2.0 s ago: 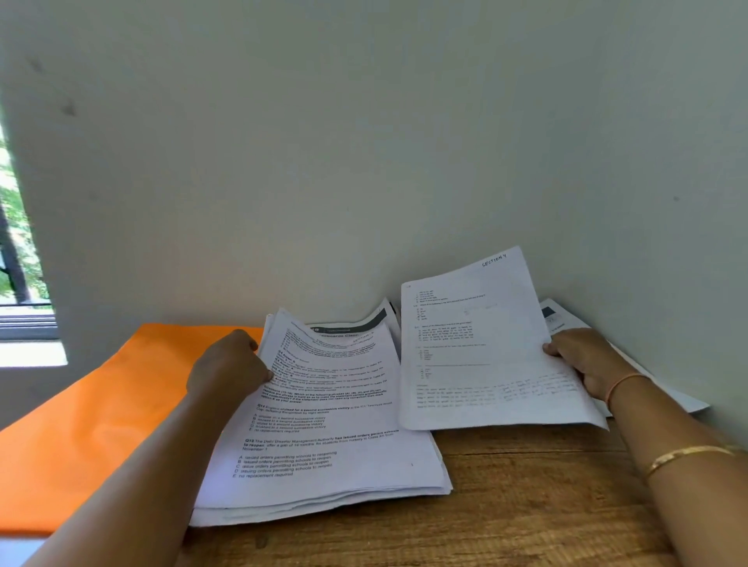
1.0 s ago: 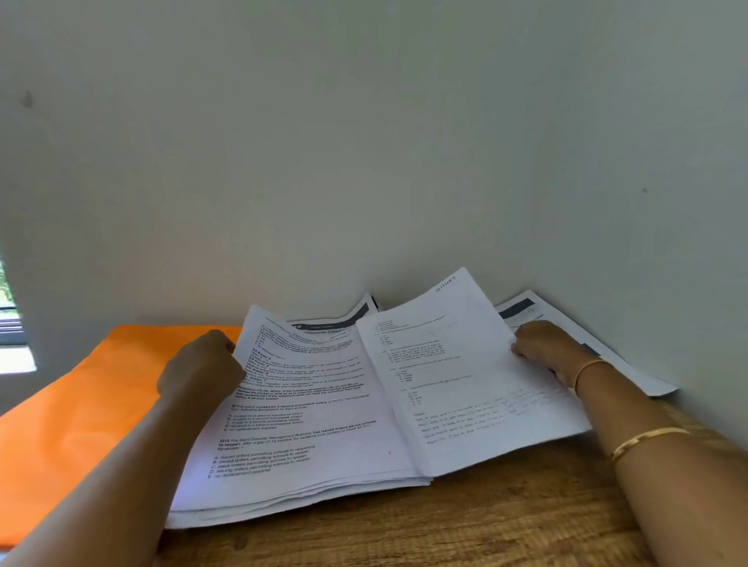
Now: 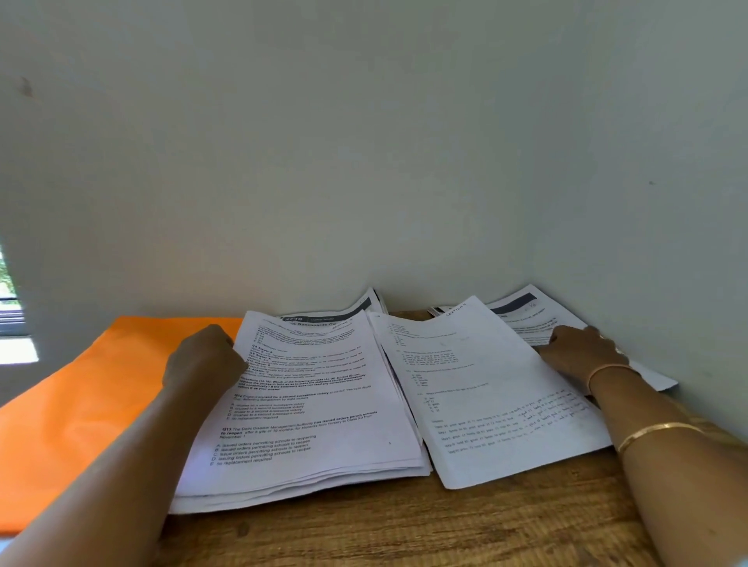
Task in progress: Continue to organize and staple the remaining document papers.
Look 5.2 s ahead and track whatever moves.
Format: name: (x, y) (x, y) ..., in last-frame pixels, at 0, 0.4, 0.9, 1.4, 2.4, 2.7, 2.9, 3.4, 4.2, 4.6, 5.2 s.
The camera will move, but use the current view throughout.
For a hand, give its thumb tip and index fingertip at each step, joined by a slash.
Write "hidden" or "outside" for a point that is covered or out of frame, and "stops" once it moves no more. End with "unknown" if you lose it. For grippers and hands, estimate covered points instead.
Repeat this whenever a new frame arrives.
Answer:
printed multiple-choice question sheet: (304, 397) (300, 394) (278, 370) (311, 352) (481, 383) (473, 401) (473, 401) (473, 401) (473, 401) (473, 401) hidden
densely printed answer sheet: hidden hidden (322, 401) (322, 401) (322, 401) (322, 401) (322, 401) (309, 396) (289, 354) (324, 347) (477, 376)
left hand: (234, 360)/(227, 345) (222, 355)/(220, 345) (192, 321)/(193, 311) (222, 319)/(220, 313) (283, 380)/(253, 349) (278, 380)/(249, 348) (276, 381)/(243, 348) (240, 356)/(225, 333) (193, 303)/(191, 306) (233, 301)/(234, 303) (296, 362)/(263, 339)
right hand: (530, 343)/(554, 336) (542, 331)/(530, 325) (405, 337)/(403, 339) (393, 300)/(380, 308) (527, 348)/(526, 341) (496, 347)/(498, 298) (418, 360)/(427, 324) (404, 379)/(414, 356) (394, 327)/(396, 317) (393, 310)/(382, 318) (523, 335)/(522, 334)

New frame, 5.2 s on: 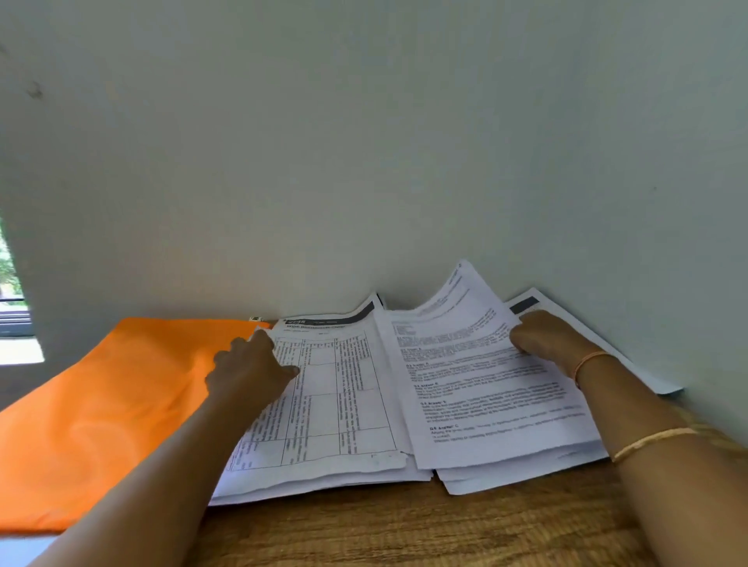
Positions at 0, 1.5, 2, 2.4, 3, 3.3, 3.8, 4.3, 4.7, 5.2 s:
densely printed answer sheet: (479, 380) (501, 371) (501, 371) hidden hidden hidden hidden hidden hidden hidden
worn sheets with printed table: (325, 403) (304, 371) (330, 346) (473, 359) (481, 389) (485, 421) stops
printed sheet with diagonal scribbles: hidden (336, 420) (336, 420) (336, 420) (336, 420) (336, 420) (310, 408) (289, 409) (267, 402) (277, 353)
left hand: (298, 365)/(266, 342) (209, 321)/(214, 312) (240, 307)/(240, 293) (353, 340)/(335, 303) (366, 399)/(346, 369) (325, 360)/(300, 343) (247, 372)/(219, 339) (201, 358)/(199, 346) (188, 358)/(177, 330) (189, 300)/(187, 294)
right hand: (525, 339)/(524, 338) (357, 368)/(370, 321) (402, 339)/(387, 310) (525, 329)/(519, 331) (519, 347)/(533, 331) (508, 341)/(518, 328) (358, 404)/(354, 375) (358, 391)/(363, 357) (365, 386)/(368, 354) (367, 329)/(376, 303)

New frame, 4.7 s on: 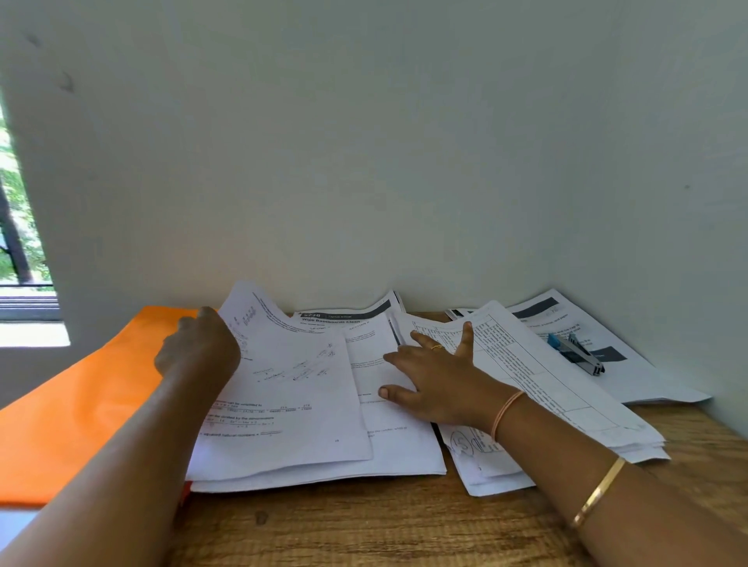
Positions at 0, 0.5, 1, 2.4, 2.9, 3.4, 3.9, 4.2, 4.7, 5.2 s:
printed sheet with diagonal scribbles: (286, 392) (299, 343) (378, 312) (452, 310) (497, 277) (440, 272) (452, 308) hidden hidden hidden
printed number-series question sheet: (392, 427) (392, 427) (392, 427) (298, 335) (293, 303) (347, 338) (364, 342) (391, 332) (483, 308) (488, 289)
annotated printed sheet numbered 65: hidden hidden hidden (338, 439) (338, 439) (338, 439) (338, 439) (338, 439) (330, 398) (315, 338)
left hand: (207, 346)/(197, 319) (210, 290)/(208, 283) (279, 301)/(265, 294) (218, 290)/(219, 288) (203, 285)/(202, 284) (267, 300)/(265, 300) (298, 305)/(282, 304) (304, 291)/(286, 309) (267, 366)/(247, 335) (230, 308)/(236, 291)
right hand: (380, 381)/(383, 349) (384, 324)/(394, 299) (443, 321)/(431, 309) (506, 321)/(498, 309) (538, 310)/(531, 297) (444, 324)/(434, 313) (442, 294)/(420, 310) (448, 324)/(437, 308) (540, 317)/(522, 311) (545, 300)/(525, 283)

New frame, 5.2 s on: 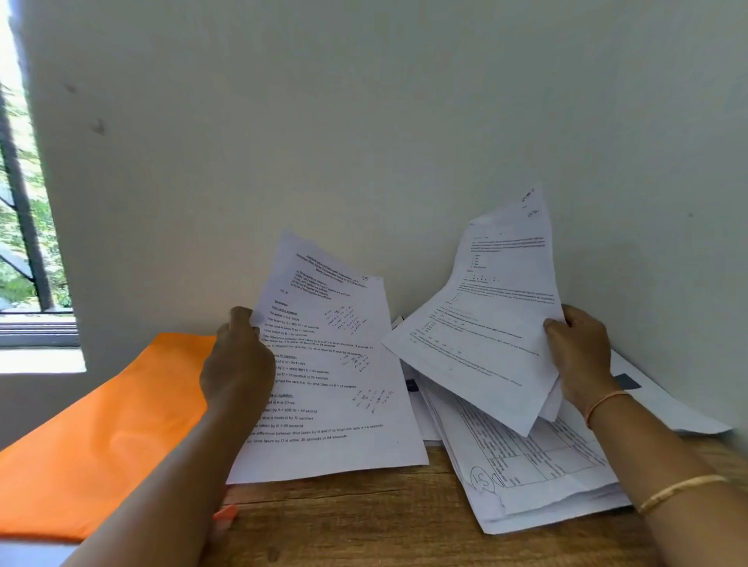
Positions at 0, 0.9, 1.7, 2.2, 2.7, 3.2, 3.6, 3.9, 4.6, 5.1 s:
worn sheets with printed table: (532, 456) (532, 456) (532, 456) (532, 456) (532, 456) (513, 419) (512, 416) (518, 408) (344, 376) (318, 403)
printed number-series question sheet: (497, 316) (474, 331) hidden hidden hidden hidden hidden hidden hidden hidden
annotated printed sheet numbered 65: (327, 368) (363, 365) (356, 302) (349, 304) (329, 336) (334, 410) (309, 405) (309, 405) hidden hidden
left hand: (243, 337)/(249, 319) (285, 336)/(284, 329) (271, 283)/(269, 272) (280, 289)/(256, 277) (244, 317)/(242, 317) (281, 362)/(266, 332) (450, 404)/(445, 379) (449, 388)/(444, 362) (266, 368)/(285, 349) (259, 377)/(241, 355)
right hand: (554, 327)/(533, 310) (461, 350)/(450, 339) (429, 314)/(425, 300) (399, 340)/(399, 317) (457, 300)/(445, 323) (520, 381)/(530, 368) (527, 386)/(532, 370) (535, 376)/(547, 342) (411, 374)/(408, 341) (373, 401)/(381, 359)

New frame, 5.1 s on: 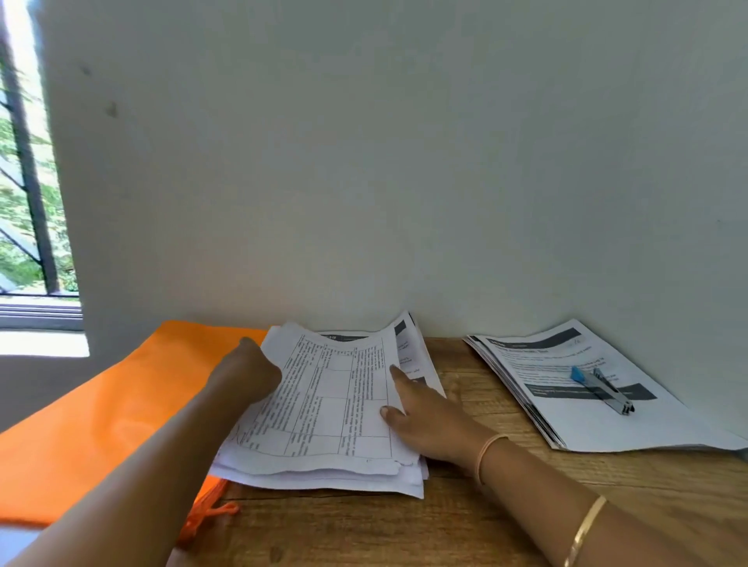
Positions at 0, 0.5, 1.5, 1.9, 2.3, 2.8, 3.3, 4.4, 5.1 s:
worn sheets with printed table: (327, 400) (389, 328) (390, 384) (394, 457) (389, 466) (390, 476) (388, 475) stops
left hand: (265, 370)/(247, 347) (312, 323)/(311, 305) (315, 333)/(296, 295) (376, 395)/(376, 356) (407, 428)/(401, 401) (413, 432)/(400, 400) (411, 436)/(393, 402) (400, 430)/(390, 393) (401, 427)/(390, 394)
right hand: (381, 400)/(390, 358) (458, 326)/(470, 290) (449, 349)/(434, 339) (432, 383)/(435, 381) (463, 377)/(444, 362) (473, 381)/(453, 381) (477, 384)/(455, 385) (463, 380)/(441, 364) (448, 371)/(426, 326)

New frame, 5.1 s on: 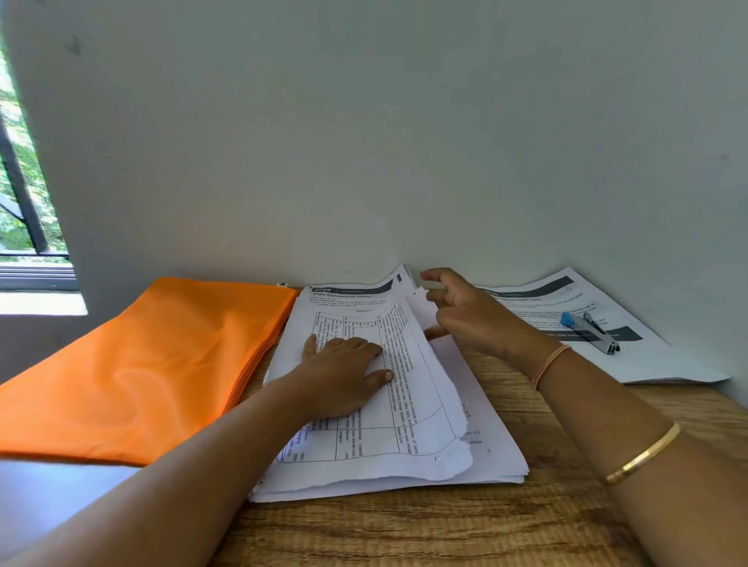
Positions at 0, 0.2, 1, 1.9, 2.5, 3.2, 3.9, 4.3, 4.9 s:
worn sheets with printed table: (374, 409) (358, 404) (354, 410) (353, 412) (352, 415) (346, 416) (343, 417) (343, 417) (329, 421)
left hand: (392, 369)/(383, 340) (377, 340)/(362, 295) (377, 342)/(386, 323) (380, 338)/(385, 325) (386, 349)/(379, 328) (365, 340)/(347, 302) (371, 337)/(380, 324) (371, 339)/(380, 324) (375, 347)/(397, 317)
right hand: (438, 315)/(418, 272) (416, 325)/(392, 283) (447, 312)/(426, 285) (466, 312)/(445, 306) (457, 312)/(438, 301) (416, 363)/(378, 351) (476, 312)/(449, 314) (471, 321)/(447, 322) (465, 321)/(443, 320)

